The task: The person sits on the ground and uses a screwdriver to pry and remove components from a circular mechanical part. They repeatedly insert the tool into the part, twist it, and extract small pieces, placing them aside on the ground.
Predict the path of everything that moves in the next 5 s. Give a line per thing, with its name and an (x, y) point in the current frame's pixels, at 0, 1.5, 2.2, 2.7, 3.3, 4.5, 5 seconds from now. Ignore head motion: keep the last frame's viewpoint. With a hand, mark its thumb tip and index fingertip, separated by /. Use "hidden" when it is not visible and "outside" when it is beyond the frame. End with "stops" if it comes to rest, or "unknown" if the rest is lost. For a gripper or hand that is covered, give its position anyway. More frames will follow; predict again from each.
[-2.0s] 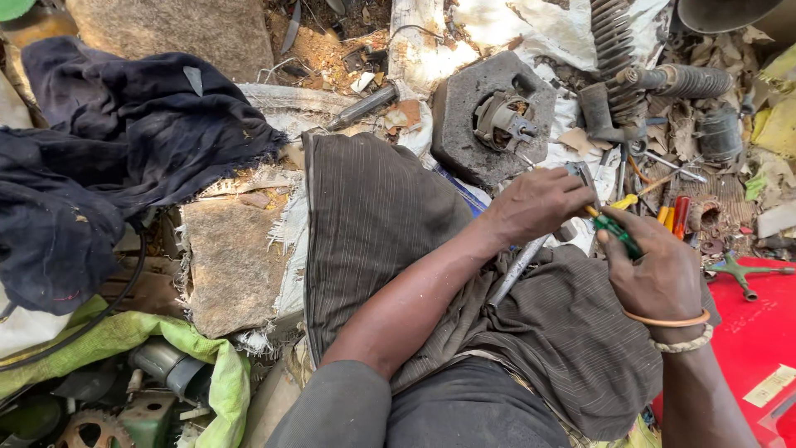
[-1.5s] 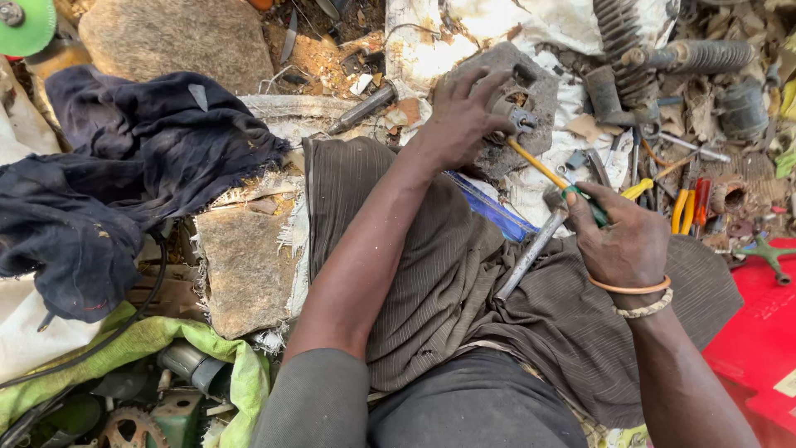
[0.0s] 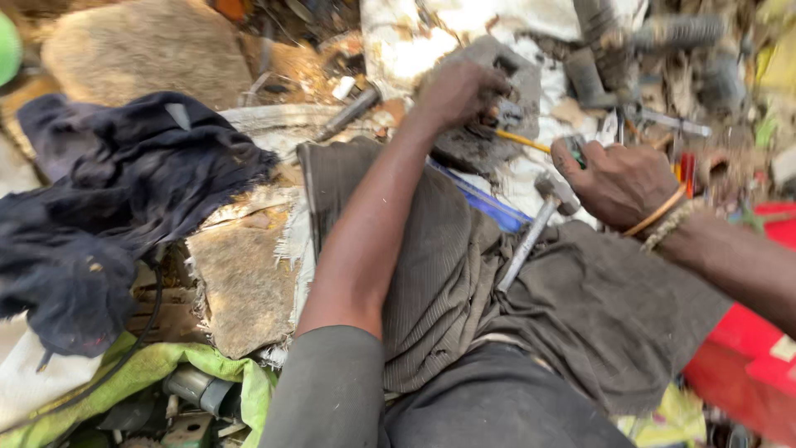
green-handled screwdriver with yellow shaft: (545, 149) (553, 140) (560, 169) (550, 164) (548, 163) (557, 165) (556, 160)
small round metal motor: (488, 115) (507, 118) (506, 124) (506, 120) (495, 114) stops
left hand: (499, 105)/(519, 89) (613, 254)/(604, 245) (531, 160)/(520, 150) (528, 160)/(542, 139) (544, 159)/(545, 144) (547, 158)/(554, 142) (542, 158)/(540, 142)
right hand: (578, 174)/(570, 149) (577, 153)/(601, 150) (588, 187)/(598, 175) (582, 198)/(587, 188) (571, 211)/(590, 180) (583, 197)/(585, 189) (584, 201)/(599, 168)

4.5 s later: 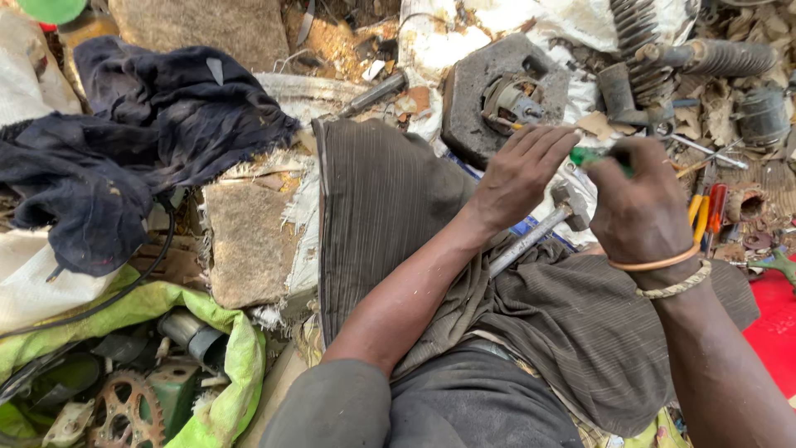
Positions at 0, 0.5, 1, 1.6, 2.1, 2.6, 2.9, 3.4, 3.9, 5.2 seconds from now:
green-handled screwdriver with yellow shaft: (570, 151) (571, 149) (568, 157) (583, 155) (631, 222) (623, 216) (624, 217) (622, 221) (620, 219) (653, 191)
small round metal motor: (512, 105) (512, 105) (512, 105) (534, 104) (532, 113) (536, 109) (531, 108) (540, 114) (557, 101) (555, 115)
left hand: (562, 148)/(570, 133) (558, 150)/(558, 136) (549, 148)/(567, 133) (552, 147)/(547, 119) (510, 125)/(508, 116) (517, 119)/(505, 118) (511, 119)/(499, 129) (525, 115)/(509, 133) (264, 302)/(258, 318) (523, 156)/(555, 85)
right hand: (590, 177)/(592, 168) (592, 185)/(609, 154) (585, 180)/(584, 155) (600, 184)/(615, 159) (653, 235)/(659, 231) (641, 228)/(649, 225) (642, 228)/(648, 224) (639, 232)/(645, 228) (644, 236)/(647, 230) (662, 222)/(646, 218)

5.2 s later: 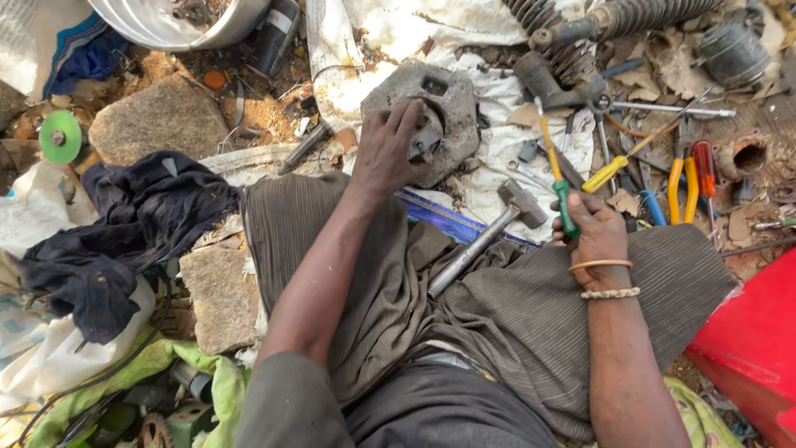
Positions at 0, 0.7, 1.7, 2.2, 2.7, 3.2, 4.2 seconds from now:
green-handled screwdriver with yellow shaft: (556, 172) (547, 176) (393, 105) (376, 102) (367, 98) (418, 99) (424, 95)
small round metal motor: (420, 132) (415, 131) (403, 132) (394, 129) (380, 121) (318, 136) (318, 136)
left hand: (426, 171)/(416, 105) (445, 163)/(410, 104) (446, 157)/(437, 102) (443, 144)/(404, 114) (436, 144)/(402, 122) (357, 112)/(334, 92) (259, 82)/(271, 83)
right hand: (571, 201)/(562, 199) (562, 199)/(569, 185) (404, 114)/(408, 93) (389, 98)/(398, 95) (391, 82)/(400, 106) (420, 96)/(452, 86) (452, 104)/(448, 89)

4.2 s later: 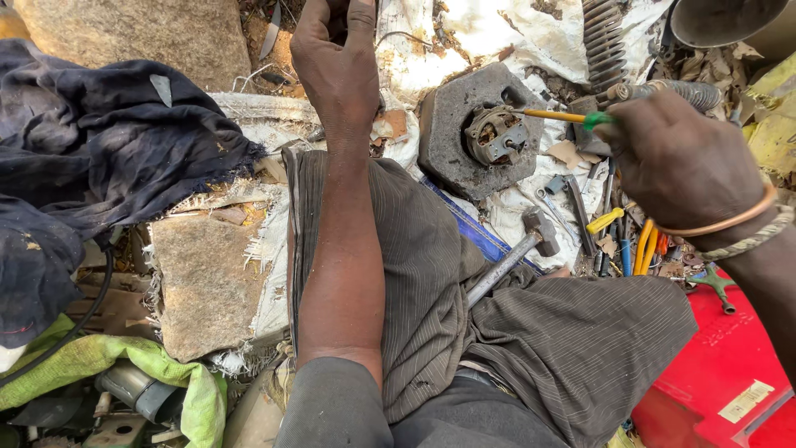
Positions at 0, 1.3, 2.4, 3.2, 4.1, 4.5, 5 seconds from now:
green-handled screwdriver with yellow shaft: (578, 118) (578, 118) (570, 128) (581, 128) (570, 114) (560, 115) (591, 122)
left hand: outside/(367, 6) outside/(371, 3) (358, 2)/outside (512, 81)/(528, 52) (544, 116)/(557, 87) (525, 117)/(532, 93) (510, 103)/(534, 90)
right hand: (615, 145)/(614, 125) (613, 133)/(649, 101) (596, 156)/(590, 121) (602, 157)/(597, 136) (535, 101)/(563, 87) (533, 110)/(554, 98) (564, 115)/(592, 102)

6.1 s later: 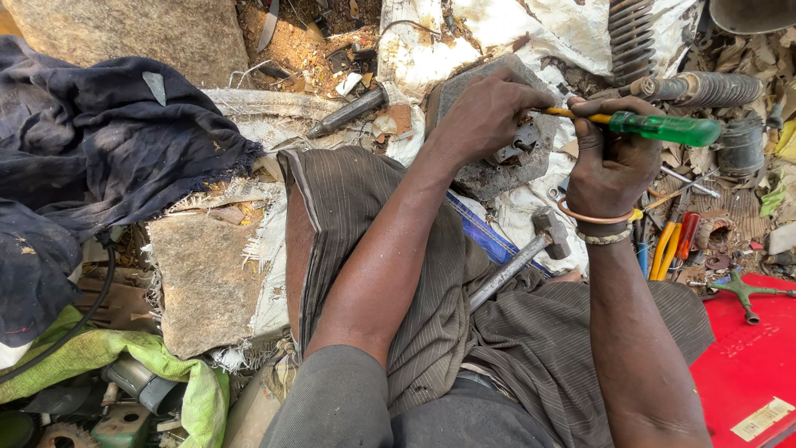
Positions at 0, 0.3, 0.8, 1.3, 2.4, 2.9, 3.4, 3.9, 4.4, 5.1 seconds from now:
green-handled screwdriver with yellow shaft: (607, 119) (604, 120) (601, 124) (635, 151) (620, 153) (597, 122) (586, 114) (592, 102) (597, 97) (603, 102)
left hand: (535, 118)/(558, 99) (555, 115)/(563, 102) (497, 54)/(502, 24) (434, 116)/(409, 100) (413, 185)/(398, 172) (565, 118)/(587, 104) (563, 118)/(585, 104) (569, 115)/(569, 97) (568, 109)/(576, 91) (566, 110)/(571, 99)
right hand: (575, 113)/(606, 102) (709, 140)/(690, 121) (627, 120)/(658, 125) (667, 164)/(699, 160) (649, 153)/(667, 158) (620, 156)/(636, 133) (618, 143)/(619, 120) (588, 105)/(629, 87) (592, 100)/(629, 88) (630, 107)/(678, 98)

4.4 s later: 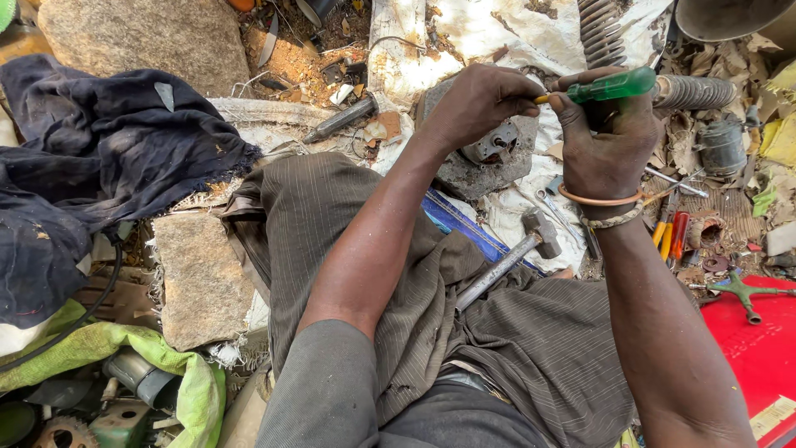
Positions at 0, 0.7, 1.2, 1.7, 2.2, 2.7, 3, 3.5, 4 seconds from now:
green-handled screwdriver with yellow shaft: (560, 96) (565, 99) (556, 109) (574, 114) (553, 106) (547, 110) (556, 110) (557, 104) (566, 106)
left hand: (537, 110)/(544, 93) (536, 112)/(540, 102) (541, 115)/(549, 104) (540, 116)/(551, 104) (541, 121)/(546, 107) (539, 119)/(550, 110) (541, 119)/(555, 109) (540, 119)/(555, 99) (524, 115)/(523, 101)
right hand: (553, 96)/(583, 83) (582, 97)/(624, 86) (585, 125)/(590, 106) (588, 121)/(619, 107) (589, 116)/(624, 103) (572, 139)/(579, 117) (586, 117)/(621, 97) (597, 128)/(581, 116) (537, 103)/(560, 77)

